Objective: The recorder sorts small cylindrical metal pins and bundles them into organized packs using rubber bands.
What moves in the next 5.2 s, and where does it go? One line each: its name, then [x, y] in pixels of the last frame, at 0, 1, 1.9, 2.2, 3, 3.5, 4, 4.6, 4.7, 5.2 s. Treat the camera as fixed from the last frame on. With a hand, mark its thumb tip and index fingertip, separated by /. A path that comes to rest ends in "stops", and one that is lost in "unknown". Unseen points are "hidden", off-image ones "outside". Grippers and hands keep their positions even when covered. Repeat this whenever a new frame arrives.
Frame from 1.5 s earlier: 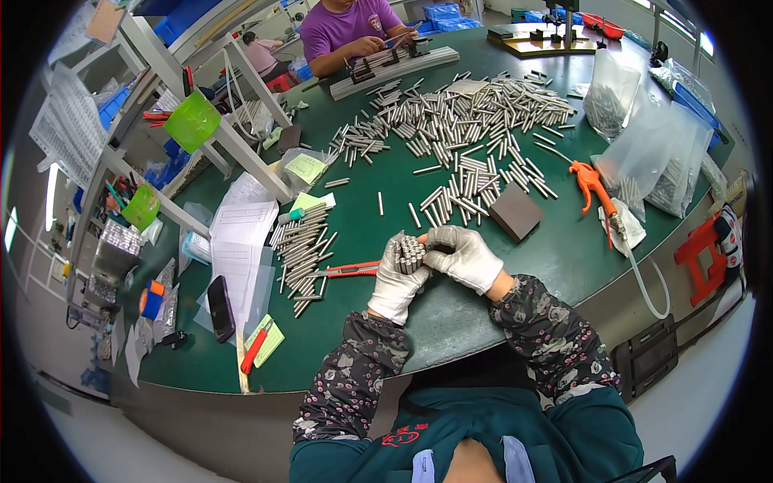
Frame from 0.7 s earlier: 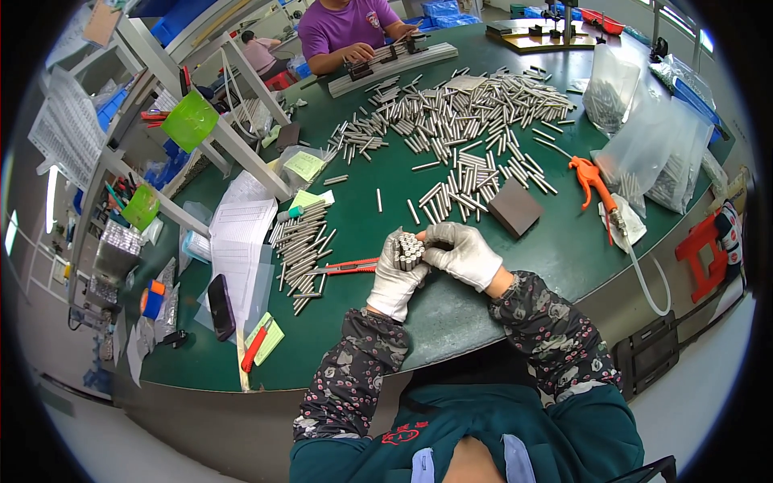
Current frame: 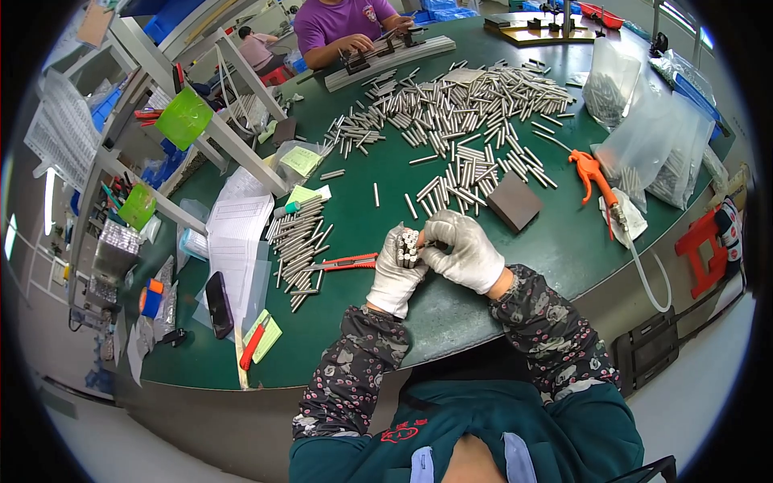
bundle of metal pins: [408, 246] [416, 249] [432, 230] [429, 232] [419, 240] [413, 244] stops
single metal pin: hidden hidden [382, 223] [315, 257] hidden hidden hidden hidden hidden hidden
left hand: [431, 259]/[409, 224] [437, 260]/[419, 224] [447, 248]/[429, 216] [434, 250]/[438, 237] [438, 258]/[418, 220] [434, 259]/[414, 226] stops
right hand: [425, 252]/[425, 241] [428, 248]/[428, 241] [395, 216]/[391, 209] [318, 241]/[318, 239] [433, 230]/[425, 227] [430, 234]/[420, 230] stops

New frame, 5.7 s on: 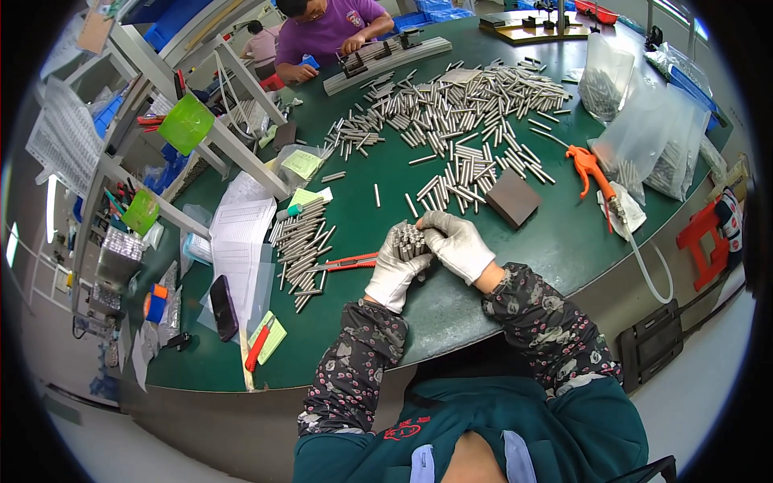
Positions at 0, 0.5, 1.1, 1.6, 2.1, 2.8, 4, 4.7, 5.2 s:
bundle of metal pins: [409, 242] [409, 245] [413, 242] [416, 245] [418, 250] [418, 252] [411, 247] [416, 248] [447, 264]
left hand: [431, 257]/[411, 221] [430, 260]/[406, 221] [432, 258]/[413, 223] [434, 258]/[419, 229] [424, 261]/[411, 226] [423, 256]/[410, 231] [432, 264]/[417, 229] [437, 265]/[420, 229] [466, 279]/[451, 244]
right hand: [426, 232]/[417, 226] [426, 236]/[415, 229] [429, 233]/[419, 230] [431, 236]/[420, 233] [431, 239]/[419, 235] [429, 238]/[418, 234] [425, 237]/[414, 230] [430, 243]/[418, 229] [451, 277]/[451, 253]

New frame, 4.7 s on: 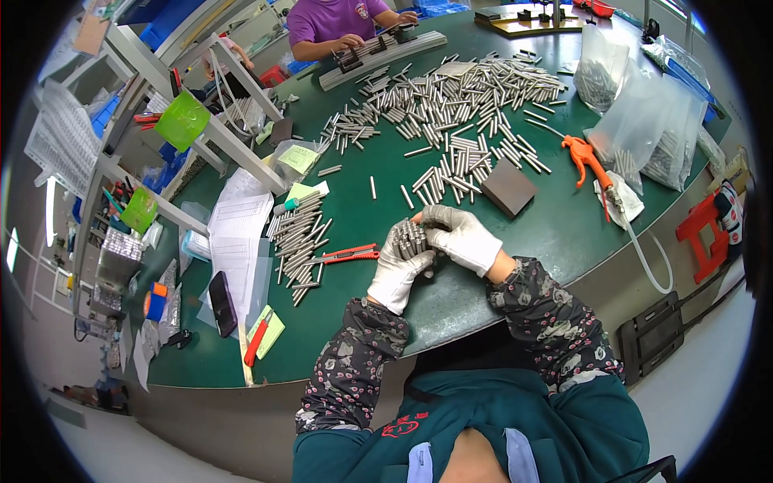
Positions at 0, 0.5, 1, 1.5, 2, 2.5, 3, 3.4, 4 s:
bundle of metal pins: [411, 239] [442, 255] [440, 256] [447, 254] hidden hidden [456, 251] stops
brown sanding block: [508, 187] [508, 187] [508, 187] [501, 184] [458, 261] [456, 260] [485, 203] [452, 245] [470, 208]
left hand: [432, 256]/[415, 220] [462, 270]/[446, 235] [455, 262]/[430, 212] [462, 271]/[419, 208] [473, 267]/[423, 206] [467, 250]/[435, 211] [472, 269]/[427, 203] [460, 249]/[432, 222] [470, 268]/[425, 206]
right hand: [424, 234]/[412, 220] [446, 268]/[446, 243] [450, 271]/[448, 244] [487, 203]/[499, 160] [468, 273]/[452, 233] [472, 280]/[446, 247] [481, 234]/[467, 198] [460, 273]/[442, 244] [472, 238]/[460, 205]

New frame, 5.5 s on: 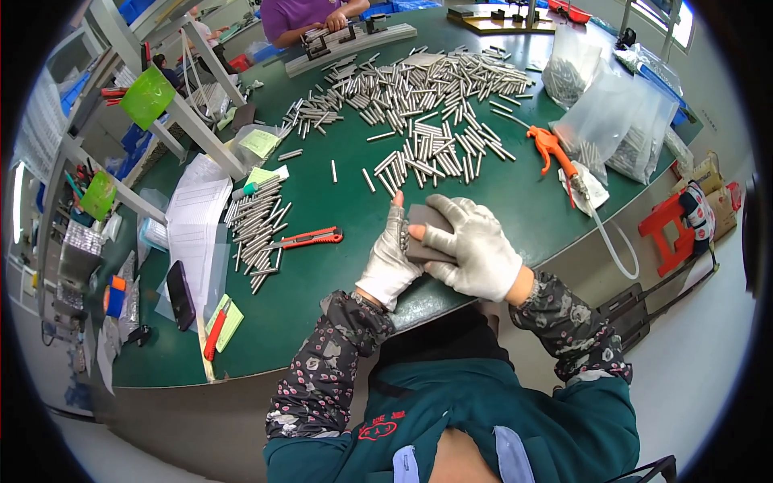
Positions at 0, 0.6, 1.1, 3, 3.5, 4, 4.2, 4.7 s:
bundle of metal pins: [405, 239] [415, 244] [413, 250] [411, 246] [416, 245] [410, 244] [416, 254] [414, 256]
brown sanding block: [431, 235] [476, 197] [473, 199] [435, 207] [457, 190] [477, 211] stops
left hand: [430, 258]/[398, 193] [431, 257]/[398, 196] [427, 269]/[403, 200] [426, 257]/[400, 196] [431, 265]/[393, 194] [429, 270]/[399, 195] [436, 270]/[404, 200] [430, 283]/[401, 228]
right hand: [439, 255]/[425, 219] [459, 224]/[456, 192] [464, 217]/[464, 185] [433, 234]/[426, 207] [439, 220]/[437, 198] [453, 246]/[454, 204] [418, 270]/[414, 236] [415, 270]/[408, 239]

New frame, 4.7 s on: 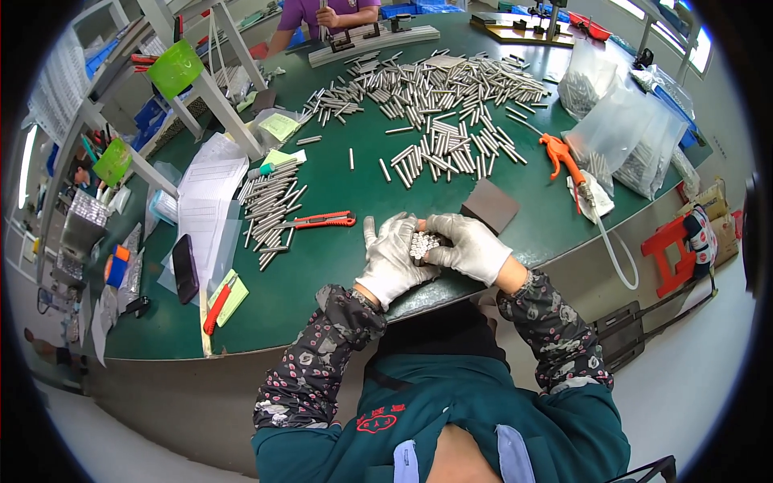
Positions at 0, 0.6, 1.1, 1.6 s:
bundle of metal pins: [423, 245] [410, 241] [390, 239] [413, 219]
left hand: [436, 274]/[411, 217] [433, 257]/[420, 222] [405, 244]/[411, 219] [437, 235]/[436, 214]
right hand: [424, 257]/[419, 227] [412, 259]/[412, 219] [394, 261]/[380, 202] [426, 249]/[396, 193]

